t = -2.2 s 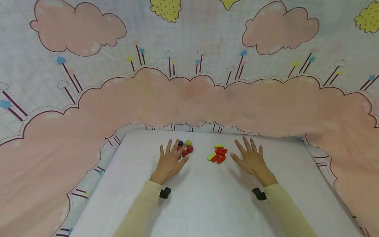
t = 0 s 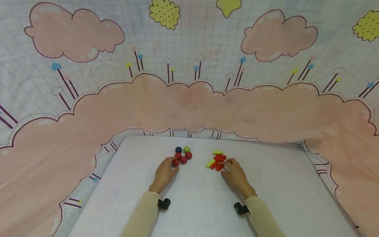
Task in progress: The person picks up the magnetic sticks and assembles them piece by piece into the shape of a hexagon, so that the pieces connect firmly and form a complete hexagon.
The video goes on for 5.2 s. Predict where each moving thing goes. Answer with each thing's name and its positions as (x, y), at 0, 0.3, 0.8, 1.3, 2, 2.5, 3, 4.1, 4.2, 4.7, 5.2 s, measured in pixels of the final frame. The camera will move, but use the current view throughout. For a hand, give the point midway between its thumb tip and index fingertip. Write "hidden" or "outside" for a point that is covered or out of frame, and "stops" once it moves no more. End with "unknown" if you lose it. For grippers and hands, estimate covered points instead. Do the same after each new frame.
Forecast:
red magnetic ball: (176, 163) (175, 164) (174, 166) (178, 165) (186, 165) (190, 164) (194, 165) (199, 168) (198, 169) (196, 176) (191, 176)
red magnetic stick: (220, 167) (221, 169) (220, 170) (220, 168) (221, 165) (219, 163) (216, 163) (209, 167) (209, 167) (205, 172) (199, 171)
left hand: (174, 163) (173, 164) (173, 166) (175, 166) (184, 165) (187, 164) (193, 165) (198, 169) (198, 169) (198, 176) (194, 174)
right hand: (217, 168) (217, 169) (217, 171) (217, 169) (218, 166) (216, 163) (212, 164) (206, 167) (206, 168) (202, 172) (201, 170)

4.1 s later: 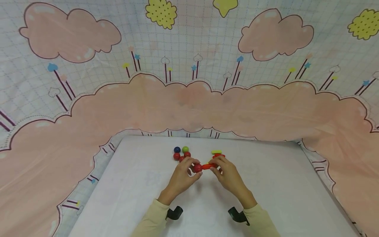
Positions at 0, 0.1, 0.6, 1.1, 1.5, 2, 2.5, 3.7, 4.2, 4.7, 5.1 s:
red magnetic ball: (198, 168) (197, 169) (194, 176) (190, 176) (186, 178) (181, 179) (178, 181) stops
red magnetic stick: (208, 167) (207, 167) (204, 172) (198, 171) (194, 173) (189, 175) (186, 176) stops
left hand: (197, 168) (196, 169) (197, 175) (193, 174) (191, 176) (187, 178) (184, 179) stops
right hand: (205, 167) (204, 167) (201, 172) (200, 170) (201, 165) (193, 159) (186, 155) (183, 158) (185, 159) (187, 156) (187, 155)

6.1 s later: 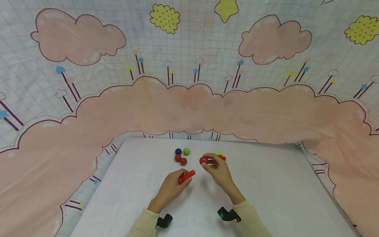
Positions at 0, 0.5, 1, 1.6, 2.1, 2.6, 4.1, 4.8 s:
red magnetic ball: (204, 161) (206, 162) (206, 164) (203, 167) (198, 172) (196, 172) (194, 178) (194, 178)
red magnetic stick: (189, 174) (193, 170) (195, 170) (193, 173) (190, 177) (189, 178) (188, 183) (187, 183)
left hand: (187, 177) (190, 172) (192, 172) (193, 174) (195, 174) (193, 174) (192, 179) (192, 179)
right hand: (198, 160) (202, 160) (203, 161) (200, 165) (197, 169) (204, 166) (213, 164) (211, 166)

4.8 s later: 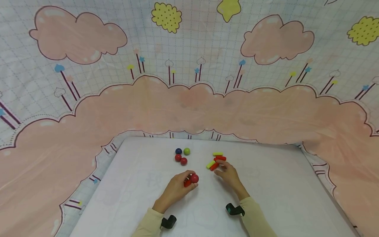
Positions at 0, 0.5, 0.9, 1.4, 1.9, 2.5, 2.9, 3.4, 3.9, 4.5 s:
red magnetic stick: (214, 167) (215, 168) (214, 169) (215, 168) (215, 166) (211, 170) (208, 171) (206, 174) (202, 177) (197, 178)
right hand: (211, 166) (211, 167) (211, 169) (212, 169) (212, 167) (208, 170) (206, 172) (203, 174) (200, 177) (199, 170)

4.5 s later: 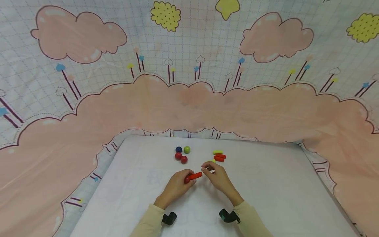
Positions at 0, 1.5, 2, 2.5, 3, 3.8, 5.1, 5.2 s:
red magnetic ball: (184, 159) (184, 159) (186, 159) (191, 157) (196, 158) (206, 163) (202, 174) (201, 174)
right hand: (198, 168) (181, 159) (181, 159) (186, 156) (192, 157) (201, 163) (199, 174) (198, 175)

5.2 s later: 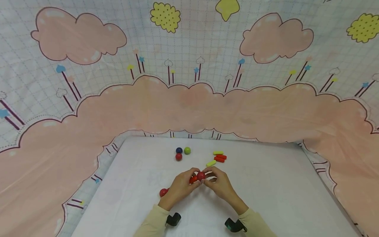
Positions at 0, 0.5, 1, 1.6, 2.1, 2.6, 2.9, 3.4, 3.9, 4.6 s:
right hand: (198, 176) (208, 168) (216, 161) (219, 160) (218, 160) (219, 160) (219, 160) (221, 159) (219, 156) (217, 161)

